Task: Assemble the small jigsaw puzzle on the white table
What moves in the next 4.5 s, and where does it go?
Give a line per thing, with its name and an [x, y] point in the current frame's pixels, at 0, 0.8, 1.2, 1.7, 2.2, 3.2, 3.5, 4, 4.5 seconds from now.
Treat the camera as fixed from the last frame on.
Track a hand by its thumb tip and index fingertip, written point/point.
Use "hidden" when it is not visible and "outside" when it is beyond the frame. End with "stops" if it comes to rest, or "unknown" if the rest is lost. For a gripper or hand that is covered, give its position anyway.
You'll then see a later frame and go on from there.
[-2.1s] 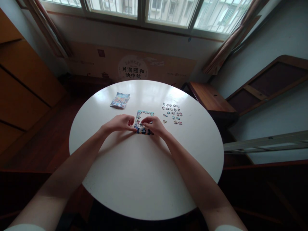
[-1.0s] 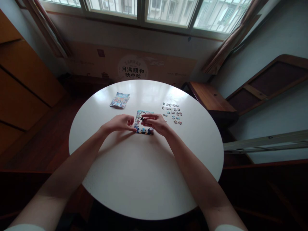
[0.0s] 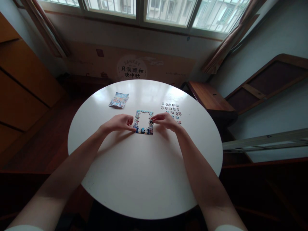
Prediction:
small dark jigsaw piece: [151, 121] [152, 121] [152, 122] [152, 122] [155, 121] [173, 113] [172, 115] [168, 117] [168, 117]
right hand: [153, 123]/[151, 120] [153, 123]/[152, 121] [154, 122]/[152, 121] [153, 122]/[151, 121] [157, 120]/[154, 120] [175, 112]/[173, 111] [173, 114]/[172, 113] [171, 116]/[169, 115] [170, 116]/[168, 115]

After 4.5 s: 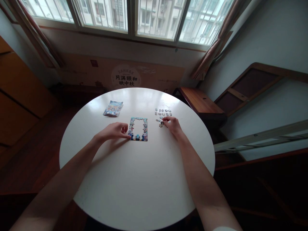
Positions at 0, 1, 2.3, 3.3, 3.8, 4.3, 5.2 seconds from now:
small colorful jigsaw piece: [167, 111] [167, 111] [167, 111] [166, 111] [166, 112] [166, 112] [143, 129]
right hand: [164, 121]/[161, 120] [166, 110]/[167, 109] [164, 112]/[164, 111] [165, 112]/[166, 111] [165, 113]/[167, 111] [166, 113]/[168, 111] [144, 130]/[143, 127]

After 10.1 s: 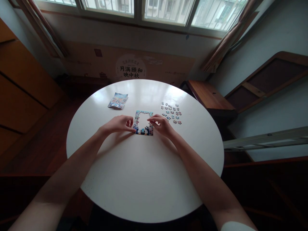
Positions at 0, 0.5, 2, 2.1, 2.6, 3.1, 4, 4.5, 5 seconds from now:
small colorful jigsaw piece: [149, 123] [148, 124] [147, 126] [147, 125] [150, 122] [148, 125] [150, 122] [164, 114] [186, 117]
right hand: [150, 122]/[146, 122] [148, 124]/[146, 122] [146, 126]/[145, 126] [147, 125]/[145, 124] [150, 122]/[148, 123] [147, 129]/[148, 127] [150, 122]/[149, 120] [164, 113]/[162, 111] [186, 116]/[186, 115]

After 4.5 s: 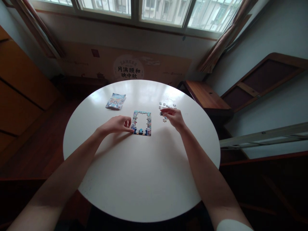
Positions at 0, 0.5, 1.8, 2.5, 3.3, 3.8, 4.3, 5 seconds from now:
small colorful jigsaw piece: [161, 114] [184, 117] [180, 119] stops
left hand: [133, 132]/[128, 128] [133, 131]/[128, 128] [134, 131]/[134, 121] stops
right hand: [161, 113]/[160, 111] [184, 115]/[183, 115] [180, 115]/[179, 116] stops

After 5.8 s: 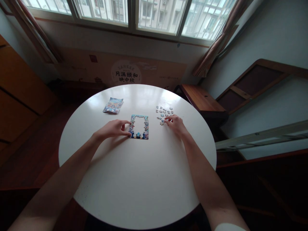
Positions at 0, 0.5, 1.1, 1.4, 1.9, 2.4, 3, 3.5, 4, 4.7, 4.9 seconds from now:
small dark jigsaw piece: [164, 121] [163, 121] [159, 118] [144, 126] [144, 128] [144, 128] [137, 129] [133, 129] stops
right hand: [165, 120]/[164, 120] [165, 122]/[165, 121] [159, 119]/[161, 119] [145, 126]/[145, 124] [145, 127]/[144, 125] [145, 128]/[144, 126] [137, 127]/[134, 128] [135, 129]/[132, 130] stops

